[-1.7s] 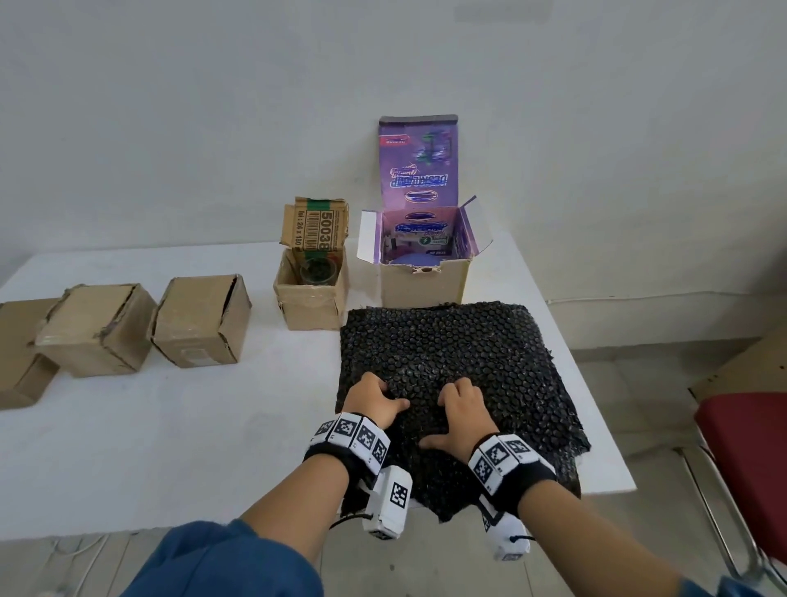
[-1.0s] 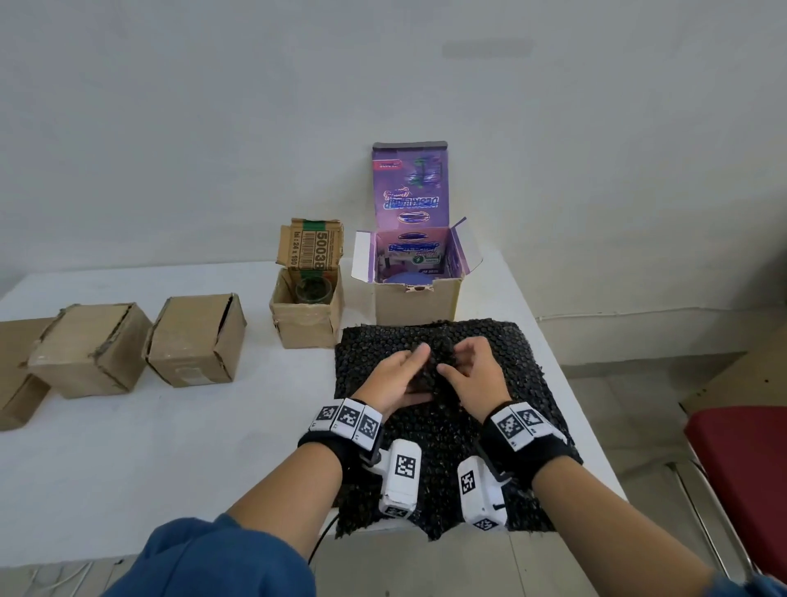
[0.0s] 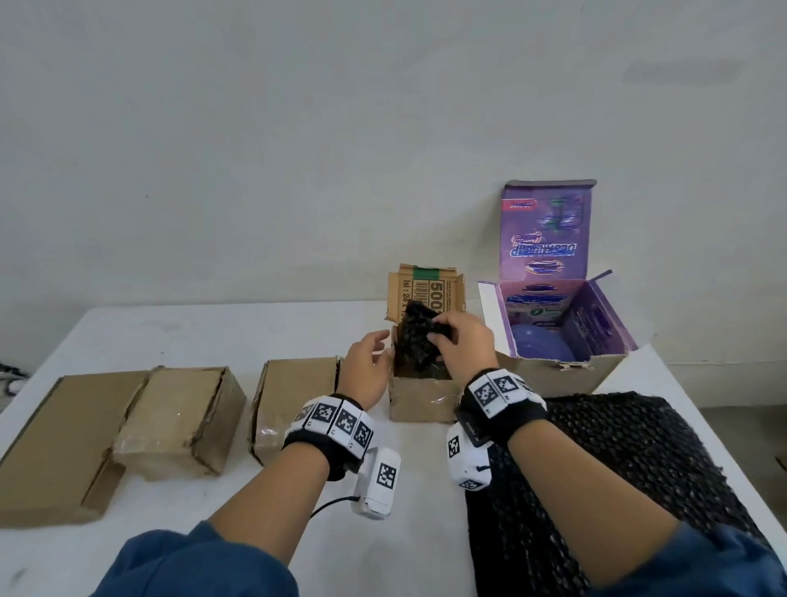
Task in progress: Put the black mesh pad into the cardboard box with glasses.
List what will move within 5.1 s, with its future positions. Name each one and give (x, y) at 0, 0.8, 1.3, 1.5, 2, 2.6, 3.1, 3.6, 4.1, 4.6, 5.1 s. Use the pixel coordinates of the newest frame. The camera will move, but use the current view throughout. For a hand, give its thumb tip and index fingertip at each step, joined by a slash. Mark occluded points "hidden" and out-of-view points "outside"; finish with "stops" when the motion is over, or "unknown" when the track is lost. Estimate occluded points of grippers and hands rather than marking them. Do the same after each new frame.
black mesh pad: (419, 338) (407, 362) stops
black mesh pad: hidden hidden hidden hidden (596, 521) (653, 507) (579, 431) (462, 371) (421, 368) (421, 367) (441, 372)
left hand: (389, 346)/(390, 331) (397, 362)/(401, 349) (524, 453)/(517, 448) (557, 506)/(543, 502) (575, 503)/(574, 507) (622, 485)/(614, 484) (557, 424)/(518, 399) (442, 367)/(431, 358) (416, 377)/(410, 352) (420, 377)/(416, 370) (435, 382)/(434, 368)
right hand: (432, 333)/(429, 322) (417, 374)/(414, 364) (584, 460)/(577, 453) (623, 521)/(627, 512) (605, 551)/(618, 521) (697, 477)/(681, 471) (604, 474)/(593, 413) (476, 369)/(482, 358) (439, 364)/(431, 355) (436, 380)/(432, 367) (473, 378)/(469, 377)

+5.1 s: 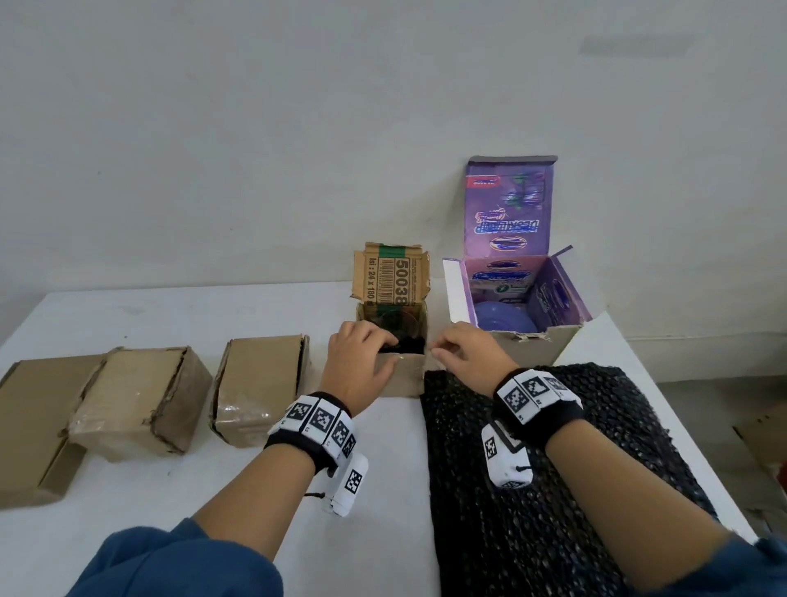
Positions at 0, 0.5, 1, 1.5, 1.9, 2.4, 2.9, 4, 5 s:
black mesh pad: hidden hidden (570, 487) (627, 485) (636, 475) (530, 388) (416, 350) (383, 313) (378, 333)
left hand: (398, 356)/(397, 343) (507, 475)/(485, 474) (551, 452)/(533, 445) (601, 451)/(564, 437) (602, 441)/(599, 451) (500, 360)/(469, 351) (416, 343)/(411, 300) (361, 289)/(366, 282) (361, 331)/(359, 308)
right hand: (434, 351)/(432, 351) (564, 486)/(578, 485) (570, 490)/(564, 447) (648, 465)/(647, 437) (650, 466)/(664, 442) (551, 439)/(555, 350) (431, 368)/(438, 306) (390, 309)/(386, 275) (373, 327)/(369, 326)

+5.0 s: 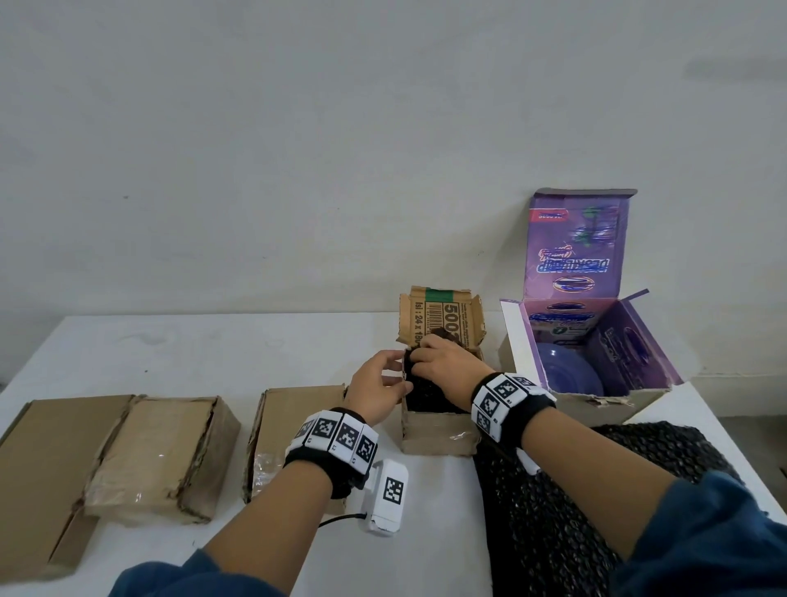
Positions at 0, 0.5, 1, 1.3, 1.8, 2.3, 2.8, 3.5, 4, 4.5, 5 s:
black mesh pad: (427, 384) (429, 373) (422, 377) (418, 379) (420, 381) (424, 379) (413, 381) (441, 377) (416, 362) stops
black mesh pad: hidden hidden hidden hidden hidden hidden hidden hidden hidden (637, 589) (731, 565)
left hand: (408, 382)/(405, 354) (409, 381)/(405, 352) (406, 380)/(405, 354) (404, 381)/(408, 360) (407, 383)/(405, 353) (409, 382)/(410, 350) (403, 381)/(406, 356) (429, 378)/(428, 356) (574, 548)/(543, 535) (624, 566)/(606, 562) (708, 556)/(653, 518)
right hand: (423, 378)/(416, 375) (427, 371)/(430, 335) (418, 367)/(410, 360) (415, 381)/(407, 361) (411, 365)/(403, 355) (423, 365)/(424, 342) (406, 379)/(405, 371) (481, 377)/(472, 365) (658, 556)/(651, 545) (665, 585)/(645, 570) (765, 579)/(759, 534)

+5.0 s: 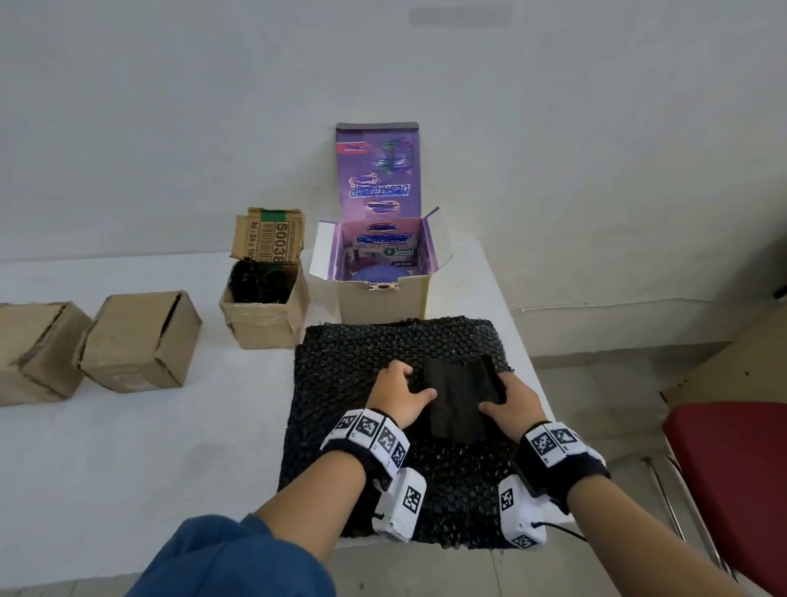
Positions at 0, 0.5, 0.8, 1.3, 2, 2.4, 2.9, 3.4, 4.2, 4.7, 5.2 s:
black mesh pad: (460, 398) (423, 348) (344, 315) (265, 269) (274, 289) (277, 297) (274, 294) stops
black mesh pad: hidden hidden hidden hidden hidden hidden hidden hidden (424, 375) (444, 392) (357, 312)
left hand: (434, 388)/(412, 372) (409, 347)/(414, 346) (332, 315)/(338, 308) (258, 265)/(251, 251) (272, 293)/(284, 284) (258, 299)/(273, 298) (272, 298)/(277, 294) (328, 407)/(307, 415) (404, 359)/(415, 368) (422, 388)/(411, 388) (327, 311)/(316, 298)
right hand: (480, 403)/(491, 379) (435, 350)/(450, 336) (351, 318)/(357, 310) (283, 271)/(291, 263) (290, 302)/(292, 271) (294, 300)/(291, 299) (308, 298)/(308, 289) (395, 404)/(408, 395) (423, 379)/(435, 353) (460, 392)/(475, 365) (379, 320)/(408, 278)

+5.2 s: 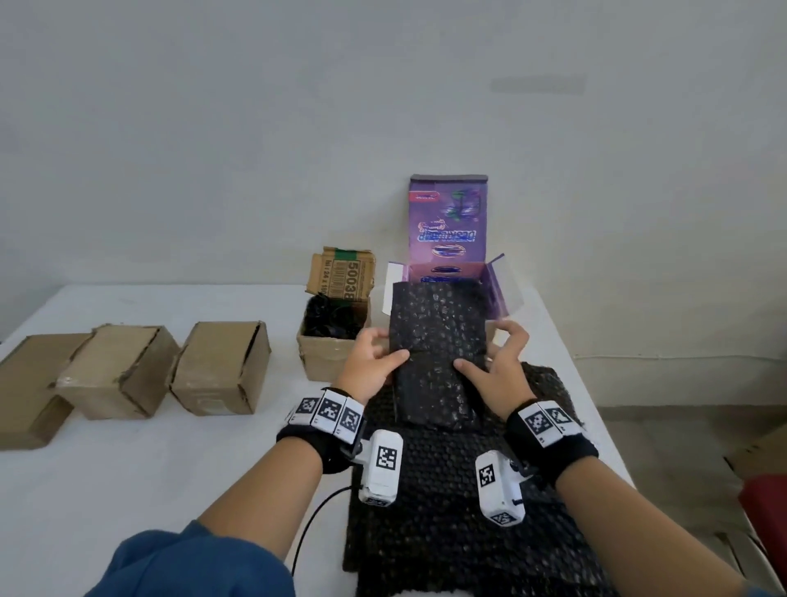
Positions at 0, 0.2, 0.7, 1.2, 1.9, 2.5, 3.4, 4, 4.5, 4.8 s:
small cardboard box with glasses: (333, 341) (333, 341) (333, 341) (333, 341) (333, 341) (333, 341) (319, 330) (320, 335) stops
black mesh pad: (439, 354) (380, 326) (325, 301) (322, 309) (326, 316) (330, 318) (328, 326) (328, 326) hidden hidden
left hand: (404, 351)/(393, 337) (354, 333)/(354, 302) (314, 289)/(311, 282) (323, 303)/(318, 288) (319, 325)/(325, 311) (326, 329)/(334, 300) (289, 279)/(310, 289) (301, 299)/(311, 298) (306, 326)/(311, 313) (308, 330)/(313, 317)
right hand: (455, 362)/(487, 323) (401, 337)/(398, 300) (353, 290)/(358, 287) (338, 305)/(352, 292) (344, 328)/(345, 309) (345, 333)/(354, 312) (360, 287)/(355, 295) (351, 315)/(354, 301) (353, 331)/(354, 322) (335, 341)/(345, 359)

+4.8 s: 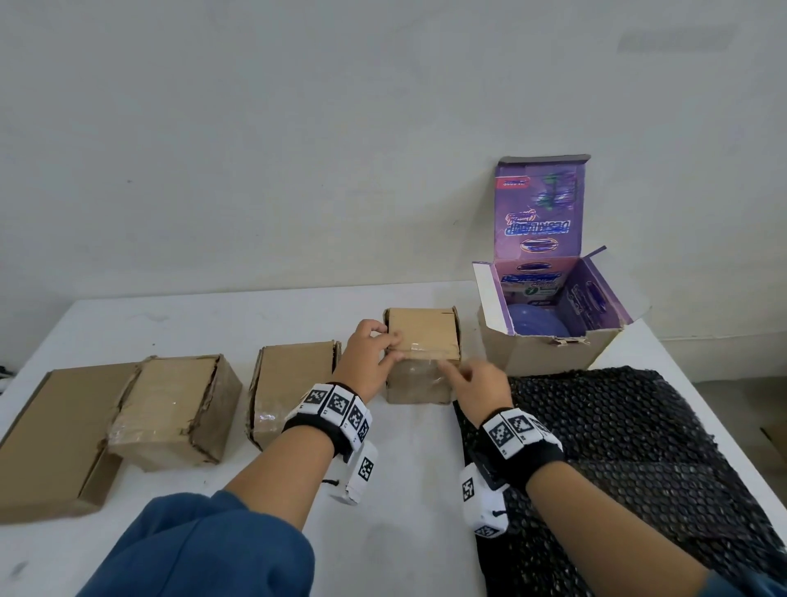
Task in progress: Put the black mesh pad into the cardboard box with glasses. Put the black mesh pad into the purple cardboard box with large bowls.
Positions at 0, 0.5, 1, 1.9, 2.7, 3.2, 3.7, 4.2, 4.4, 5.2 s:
small cardboard box with glasses: (422, 356) (423, 354) (421, 350) (409, 346) stops
black mesh pad: (646, 499) (646, 499) (646, 499) (646, 499) (679, 509) (710, 431) (634, 318) (590, 279) (579, 270) (593, 248)
left hand: (400, 351)/(401, 333) (408, 356)/(400, 337) (410, 362)/(399, 343) (471, 422)/(457, 402) (617, 474)/(582, 452) (654, 386)/(606, 378) (585, 324)/(568, 295) (542, 286)/(538, 279) (531, 282)/(535, 265) (506, 299)/(501, 273)
right hand: (438, 364)/(454, 384) (427, 374)/(434, 397) (427, 374)/(461, 331) (540, 423)/(543, 406) (629, 470)/(625, 459) (630, 394)/(628, 361) (589, 308)/(590, 288) (559, 288)/(560, 273) (556, 277)/(551, 271) (561, 262)/(562, 256)

